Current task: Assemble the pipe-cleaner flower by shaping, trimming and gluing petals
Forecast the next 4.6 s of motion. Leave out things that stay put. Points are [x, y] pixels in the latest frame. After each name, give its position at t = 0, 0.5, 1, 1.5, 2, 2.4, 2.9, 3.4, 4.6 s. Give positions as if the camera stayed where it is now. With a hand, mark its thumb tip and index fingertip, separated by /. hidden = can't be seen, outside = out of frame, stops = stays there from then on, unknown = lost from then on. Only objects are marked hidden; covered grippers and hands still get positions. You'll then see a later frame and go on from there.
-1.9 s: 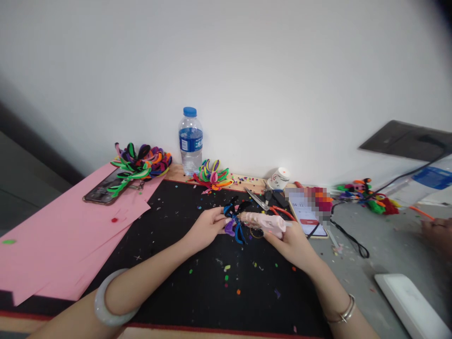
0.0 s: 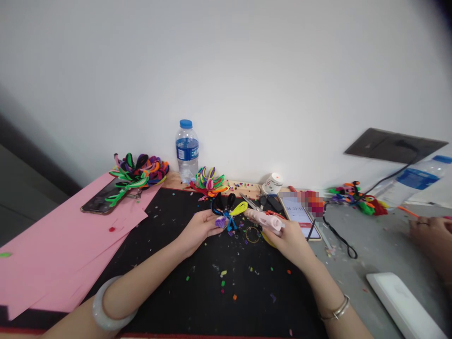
multicolored pipe-cleaner flower: [227, 214] [229, 215] [232, 219] [235, 232] [235, 235] [235, 236] [234, 239] stops
pale pink hot glue gun: [266, 221] [279, 207] [286, 209] [274, 224] [268, 226] [276, 217] [271, 222] [272, 224] [281, 214]
left hand: [226, 221]/[227, 216] [226, 220]/[229, 217] [228, 224]/[231, 220] [231, 237]/[233, 234] [232, 235]/[235, 233] [229, 239]/[234, 236] [228, 245]/[232, 240] [227, 247]/[231, 242] [227, 247]/[229, 244]
right hand: [266, 228]/[264, 225] [277, 218]/[278, 209] [280, 216]/[278, 207] [271, 234]/[261, 222] [267, 235]/[256, 224] [273, 226]/[269, 223] [269, 231]/[263, 223] [270, 234]/[263, 228] [277, 223]/[274, 219]

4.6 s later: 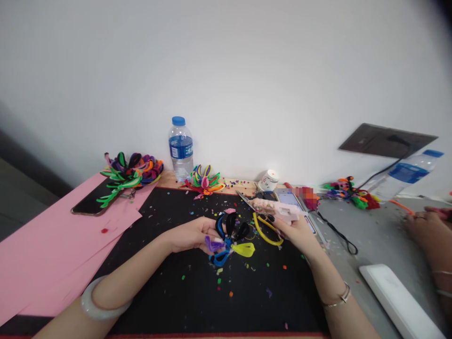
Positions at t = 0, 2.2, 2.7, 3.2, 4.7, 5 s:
multicolored pipe-cleaner flower: [229, 240] [214, 231] [214, 230] [209, 219] [220, 238] [224, 252]
pale pink hot glue gun: [277, 210] hidden hidden hidden [329, 212] [329, 212]
tiny yellow bead: hidden hidden hidden hidden [242, 212] [238, 221]
left hand: [222, 245]/[225, 242] [210, 235]/[214, 231] [211, 235]/[214, 231] [205, 223]/[209, 220] [217, 238]/[223, 233] [219, 251]/[226, 246]

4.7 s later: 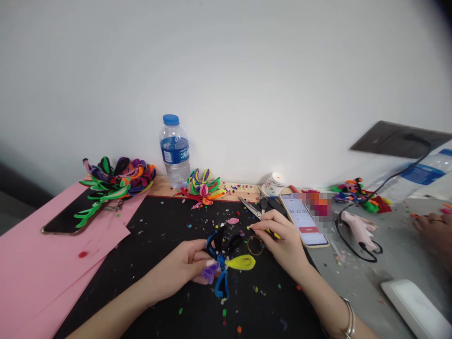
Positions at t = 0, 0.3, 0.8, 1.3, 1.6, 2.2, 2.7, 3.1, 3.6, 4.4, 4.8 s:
multicolored pipe-cleaner flower: [224, 261] [229, 280] [229, 287] [229, 287] [229, 287] [229, 285] [229, 287] [228, 285] [230, 287] stops
tiny yellow bead: [249, 227] [245, 240] [238, 256] [238, 255] [238, 254] [237, 254] [236, 254] [236, 253] [236, 255] stops
left hand: [220, 263]/[226, 253] [223, 281]/[231, 270] [222, 291]/[232, 275] [222, 293]/[231, 277] [221, 293]/[230, 279] [222, 292]/[232, 274] stops
right hand: [258, 228]/[252, 230] [256, 239]/[249, 242] [249, 252]/[242, 257] [248, 251]/[242, 257] [247, 251]/[241, 256] [250, 251]/[243, 256] [247, 251]/[241, 256] [249, 250]/[242, 256] [247, 250]/[244, 256] stops

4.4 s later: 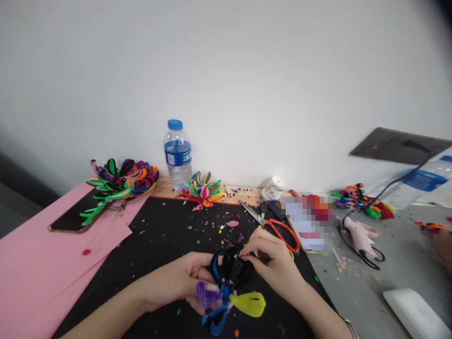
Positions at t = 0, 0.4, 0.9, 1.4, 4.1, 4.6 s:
multicolored pipe-cleaner flower: [228, 289] [229, 291] [228, 290] [228, 293] [223, 257] [220, 252]
pale pink hot glue gun: [360, 236] [360, 236] [360, 236] [360, 236] [443, 236] [378, 238]
left hand: [220, 294]/[231, 272] [220, 296]/[231, 274] [220, 294]/[230, 276] [220, 298]/[232, 275] [220, 268]/[225, 254] [216, 255]/[220, 250]
right hand: [247, 254]/[244, 260] [245, 254]/[245, 260] [246, 254]/[245, 259] [244, 254]/[244, 260] [406, 236]/outside unknown

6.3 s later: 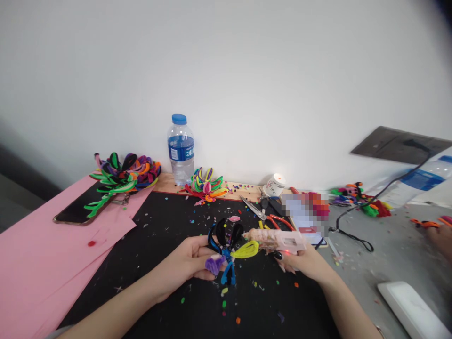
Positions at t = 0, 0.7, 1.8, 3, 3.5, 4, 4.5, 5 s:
multicolored pipe-cleaner flower: [227, 251] [228, 252] [228, 253] [228, 254] [228, 254] [218, 232] [208, 221] [210, 225]
pale pink hot glue gun: [278, 241] [279, 240] [283, 235] [402, 230] [384, 232] [367, 233] stops
left hand: [225, 259]/[229, 249] [225, 260]/[228, 255] [225, 260]/[230, 250] [224, 262]/[228, 256] [223, 262]/[229, 251] [216, 239]/[218, 230] [205, 229]/[208, 220] [209, 232]/[212, 224]
right hand: [275, 255]/[265, 246] [275, 251]/[266, 247] [278, 246]/[272, 238] [365, 233]/[381, 233] unknown

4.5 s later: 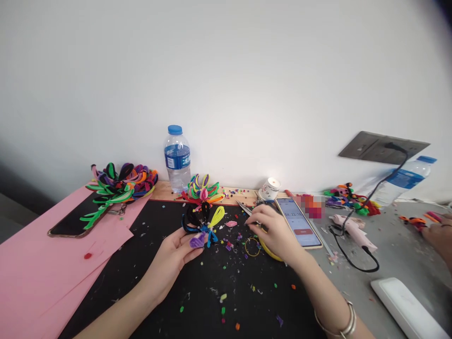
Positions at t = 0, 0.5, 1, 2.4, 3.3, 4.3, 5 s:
multicolored pipe-cleaner flower: [204, 227] [207, 230] [210, 232] [224, 254] stops
left hand: [202, 234]/[204, 225] [205, 238]/[208, 229] [208, 241]/[211, 232] [220, 264]/[226, 250] [221, 264]/[226, 251] [221, 266]/[226, 253] [223, 264]/[228, 254]
right hand: [255, 223]/[250, 224] [246, 235]/[238, 235] [246, 233]/[241, 236] [244, 237]/[241, 239] stops

